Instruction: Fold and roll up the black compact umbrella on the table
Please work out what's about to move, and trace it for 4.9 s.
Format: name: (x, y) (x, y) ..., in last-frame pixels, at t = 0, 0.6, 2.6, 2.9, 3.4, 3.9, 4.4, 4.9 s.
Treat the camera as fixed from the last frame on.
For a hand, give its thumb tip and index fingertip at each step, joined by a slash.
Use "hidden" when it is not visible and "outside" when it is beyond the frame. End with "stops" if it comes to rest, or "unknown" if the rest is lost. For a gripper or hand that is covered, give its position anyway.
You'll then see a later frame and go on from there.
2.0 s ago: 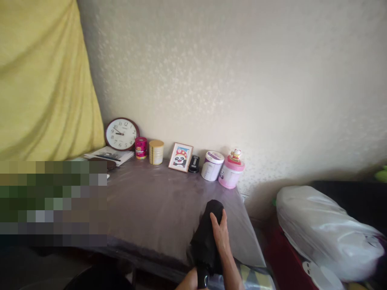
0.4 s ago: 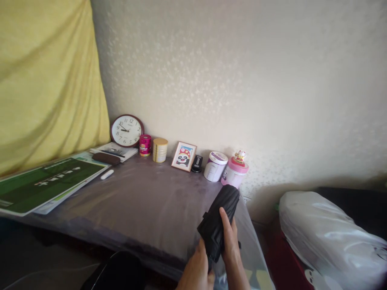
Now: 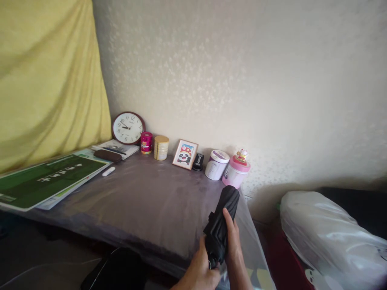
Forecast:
black compact umbrella: (220, 225) (222, 224) (223, 231) (221, 227) (216, 228) (215, 228) (214, 229) (211, 234)
left hand: (219, 271)/(212, 236) (214, 273)/(212, 231) (221, 267)/(215, 231) (215, 260)/(207, 220) (202, 259)/(212, 229) (201, 257)/(215, 234) (199, 260)/(212, 237) (195, 270)/(201, 231)
right hand: (225, 211)/(218, 211) (224, 211)/(223, 211) (224, 218)/(221, 216) (223, 218)/(221, 216) (220, 230)/(217, 223) (225, 242)/(224, 240) (213, 228)/(211, 228) (220, 221)/(217, 217)

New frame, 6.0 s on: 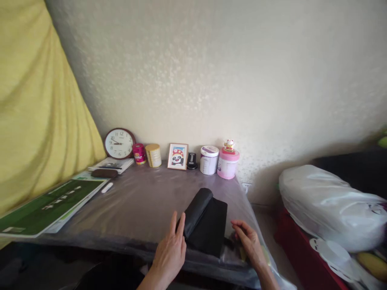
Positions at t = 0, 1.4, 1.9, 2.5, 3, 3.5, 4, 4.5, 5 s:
black compact umbrella: (203, 221) (209, 199) (213, 209) (225, 225) (221, 226) stops
left hand: (179, 239)/(183, 214) (191, 233)/(188, 227) (204, 239)/(206, 230) (203, 251)/(203, 220) (202, 259)/(207, 224) (204, 255)/(211, 234) (208, 247)/(216, 226) (205, 244)/(216, 227) (204, 248)/(212, 227)

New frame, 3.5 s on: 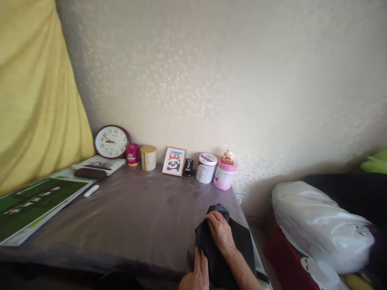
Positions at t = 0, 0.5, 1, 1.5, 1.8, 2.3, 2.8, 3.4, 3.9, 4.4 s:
left hand: (196, 277)/(205, 251) (201, 266)/(212, 243) (198, 263)/(212, 244) (196, 268)/(207, 244) (200, 281)/(208, 243) outside/(209, 244) outside/(207, 243) (199, 287)/(202, 243) (208, 279)/(211, 242) (198, 272)/(206, 255)
right hand: (210, 218)/(204, 218) (206, 218)/(202, 220) (217, 205)/(212, 205) (217, 210)/(213, 208) (248, 227)/(246, 227) unknown

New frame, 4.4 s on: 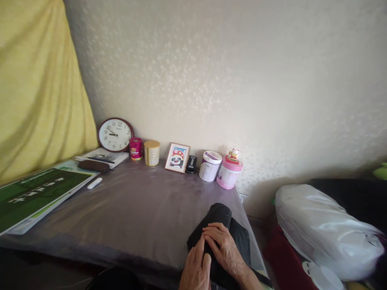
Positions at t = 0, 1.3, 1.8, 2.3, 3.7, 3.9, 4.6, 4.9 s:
left hand: (200, 271)/(208, 255) outside/(204, 243) outside/(206, 245) outside/(205, 245) (197, 272)/(211, 242) (197, 276)/(210, 242) (199, 279)/(207, 238) (201, 272)/(204, 236)
right hand: (208, 237)/(202, 236) (249, 237)/(246, 240) (235, 220)/(228, 217) (216, 212)/(215, 209) (216, 206)/(210, 206) (221, 209)/(217, 204) (247, 225)/(243, 225) (244, 223)/(241, 230)

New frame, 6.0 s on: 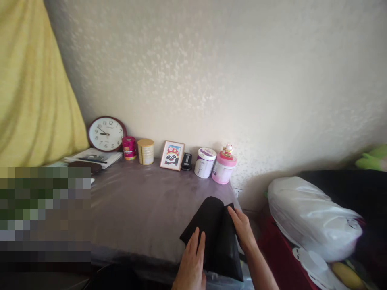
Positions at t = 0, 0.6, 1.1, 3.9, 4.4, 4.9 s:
left hand: (195, 277)/(204, 233) (194, 276)/(202, 237) (203, 269)/(208, 243) (191, 271)/(190, 226) (191, 271)/(192, 228) (190, 276)/(195, 230)
right hand: (229, 207)/(226, 214) (210, 200)/(211, 200) (202, 205)/(201, 208) (236, 226)/(229, 221) (227, 225)/(229, 223) (217, 208)/(212, 208)

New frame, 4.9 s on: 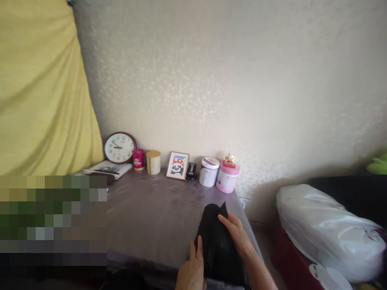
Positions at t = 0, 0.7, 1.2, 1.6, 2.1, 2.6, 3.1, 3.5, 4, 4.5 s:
left hand: (195, 285)/(200, 238) (197, 281)/(197, 248) (195, 265)/(206, 239) (191, 263)/(203, 238) (196, 283)/(202, 239) (195, 287)/(199, 239) outside/(200, 241) (194, 286)/(199, 245) (209, 274)/(208, 239) (196, 271)/(205, 241)
right hand: (219, 213)/(215, 214) (204, 215)/(201, 220) (200, 230)/(195, 232) (205, 208)/(201, 211) (240, 228)/(237, 230) (227, 229)/(226, 232) (208, 214)/(207, 213) (204, 217)/(205, 213) (201, 220)/(197, 223) (206, 212)/(201, 212)

